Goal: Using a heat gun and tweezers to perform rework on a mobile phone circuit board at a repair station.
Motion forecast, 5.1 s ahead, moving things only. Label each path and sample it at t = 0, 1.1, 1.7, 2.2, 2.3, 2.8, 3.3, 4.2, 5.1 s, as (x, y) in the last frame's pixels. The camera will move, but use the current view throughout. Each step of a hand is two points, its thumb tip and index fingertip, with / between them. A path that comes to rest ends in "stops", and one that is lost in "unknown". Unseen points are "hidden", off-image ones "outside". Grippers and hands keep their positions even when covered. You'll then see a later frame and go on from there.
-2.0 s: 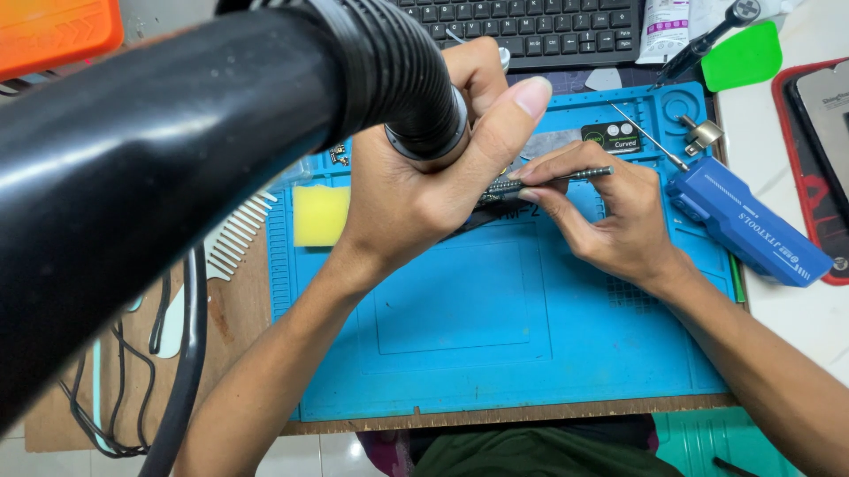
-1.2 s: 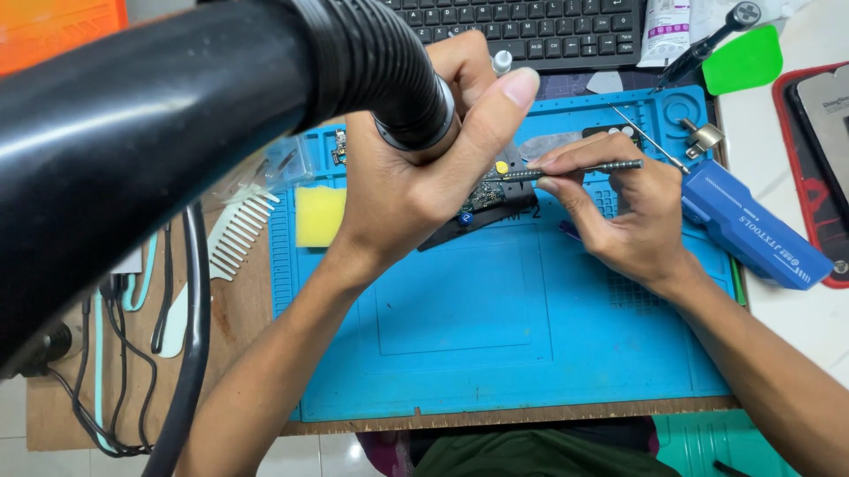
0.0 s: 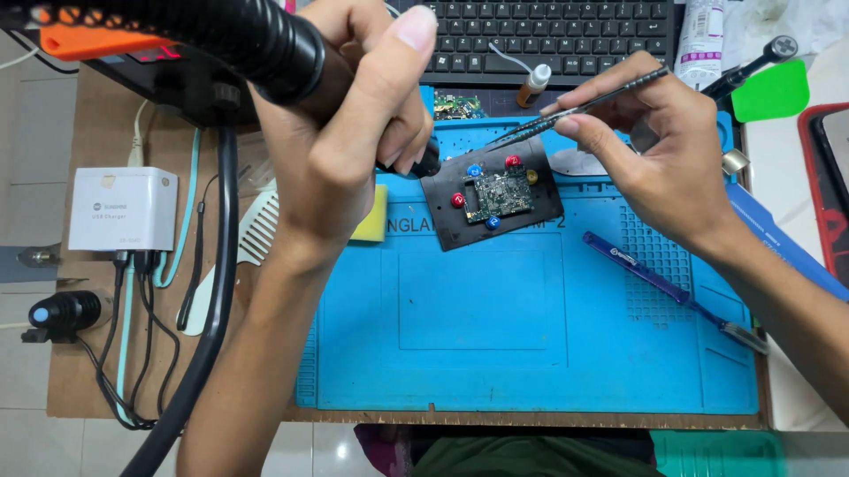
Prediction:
black heat gun with ribbed hose: (334, 95) (254, 118) (250, 123) (251, 123) (251, 124) (252, 125) (247, 124) (404, 107) (474, 108)
metal tweezers: (577, 110) (492, 95) (461, 122) (459, 120) (460, 120) (456, 120) (459, 121) (588, 168) (582, 173)
left hand: (421, 32)/(381, 97) (305, 51)/(308, 104) (300, 56)/(303, 113) (299, 56)/(300, 116) (300, 57)/(301, 117) (302, 60)/(301, 117) (302, 62)/(300, 119) (493, 60)/(438, 119) (578, 67)/(509, 134)
right hand: (560, 120)/(565, 103) (479, 105)/(478, 98) (446, 133)/(454, 126) (444, 133)/(451, 121) (443, 131)/(452, 121) (440, 131)/(447, 121) (443, 132)/(450, 122) (574, 181)/(584, 162) (567, 184)/(574, 167)

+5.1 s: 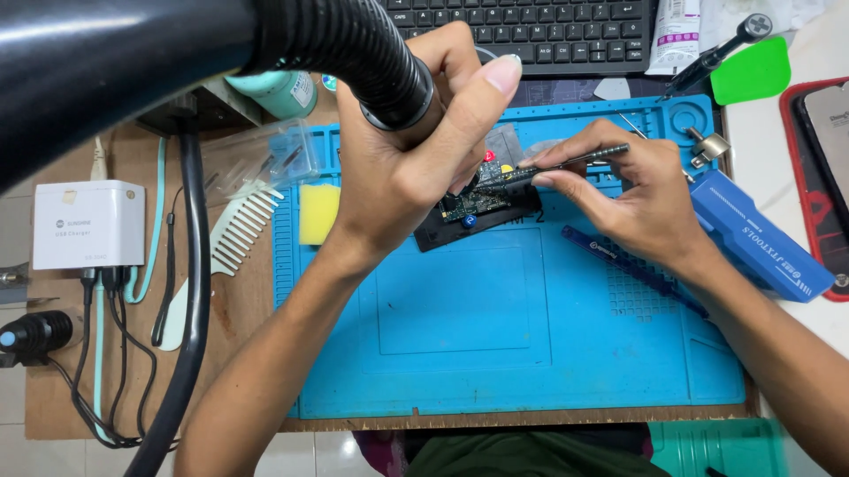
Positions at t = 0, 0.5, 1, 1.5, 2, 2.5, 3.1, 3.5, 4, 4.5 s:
black heat gun with ribbed hose: (409, 114) (410, 113) (408, 115) (406, 116) (406, 115) (415, 119) (420, 124) stops

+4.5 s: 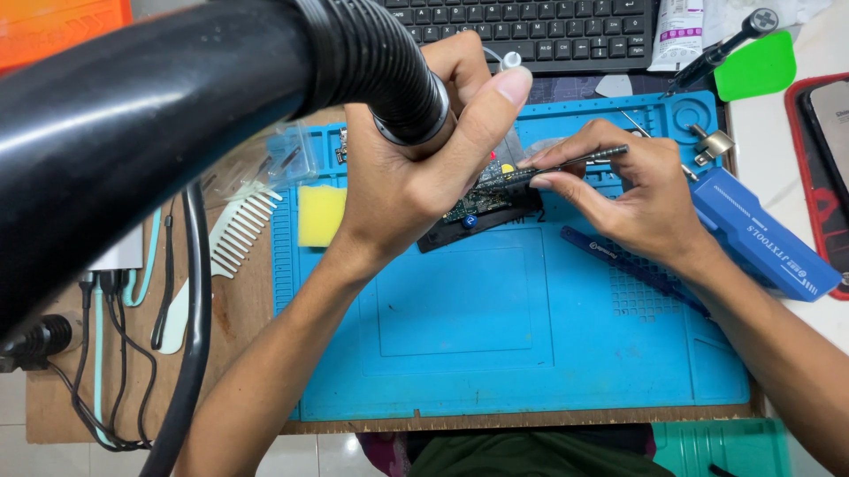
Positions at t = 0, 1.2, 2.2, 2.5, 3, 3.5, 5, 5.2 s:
black heat gun with ribbed hose: (419, 133) (415, 130) (415, 130) (411, 129) (311, 106) (197, 124) (202, 130) (200, 130)
metal tweezers: (550, 168) (551, 168) (550, 168) (556, 163) (572, 138) (448, 108) (423, 106) (422, 105)
left hand: (520, 76)/(457, 147) (520, 73)/(452, 144) (521, 74)/(453, 144) (518, 72)/(454, 146) (415, 42)/(365, 112) (247, 48)/(249, 115) (257, 59)/(256, 120) (253, 56)/(256, 120)
right hand: (535, 181)/(542, 167) (536, 180)/(542, 167) (535, 181)/(540, 169) (541, 175)/(553, 158) (553, 147)/(559, 133) (432, 118)/(436, 111) (407, 112)/(414, 109) (405, 113)/(412, 109)

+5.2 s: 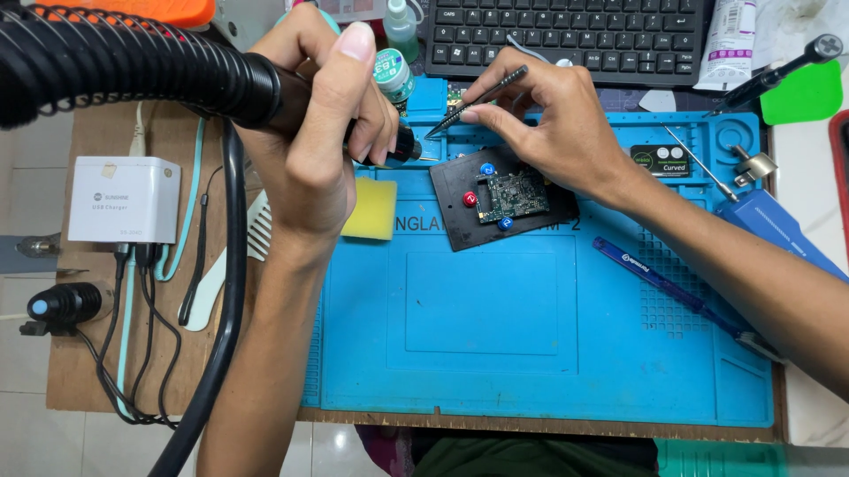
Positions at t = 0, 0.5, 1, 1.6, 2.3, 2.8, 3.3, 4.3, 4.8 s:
black heat gun with ribbed hose: (295, 106) (294, 105) (369, 107) (510, 121) (511, 128) (511, 129) (510, 130) (519, 140) (529, 146)
metal tweezers: (478, 103) (486, 103) (608, 159) (610, 186) (600, 188) (599, 189) (600, 192) (584, 249) (583, 246)
left hand: (360, 37)/(344, 101) (362, 40)/(342, 102) (460, 47)/(412, 111) (638, 77)/(551, 144) (635, 79)/(550, 144) (637, 80)/(552, 145) (637, 81)/(552, 146) (641, 94)/(563, 156) (647, 98)/(557, 153)
right hand: (460, 109)/(466, 106) (470, 111)/(476, 104) (590, 167)/(601, 150) (589, 199)/(598, 184) (582, 199)/(591, 186) (579, 200)/(590, 185) (580, 201)/(589, 188) (561, 247)/(582, 248) (559, 245)/(575, 247)

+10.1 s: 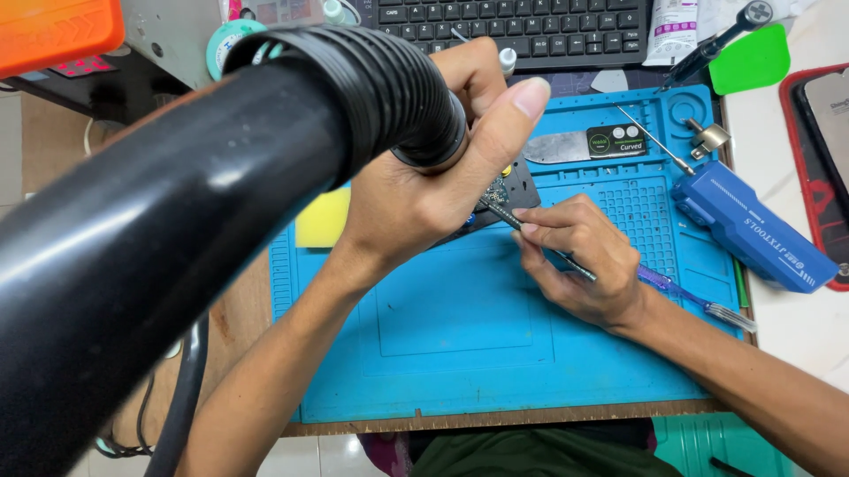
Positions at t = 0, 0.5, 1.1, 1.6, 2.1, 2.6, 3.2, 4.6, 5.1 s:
black heat gun with ribbed hose: (432, 146) (431, 146) (431, 147) (433, 146) (442, 149) (433, 143) (382, 90) (417, 119) (417, 120)
metal tweezers: (539, 238) (536, 237) (537, 239) (565, 216) (621, 169) (632, 160) (630, 168) (551, 152) (551, 151)
left hand: (538, 91)/(468, 149) (540, 92)/(464, 151) (540, 92)/(463, 152) (545, 95)/(470, 158) (553, 98)/(474, 157) (545, 90)/(464, 155) (474, 16)/(425, 114) (527, 50)/(458, 136) (524, 48)/(462, 135)
right hand: (514, 238)/(529, 239) (512, 239)/(527, 239) (512, 239)/(527, 239) (544, 212)/(564, 212) (609, 166)/(622, 159) (627, 156)/(638, 151) (643, 163)/(631, 158) (552, 146)/(557, 147) (550, 144)/(559, 144)

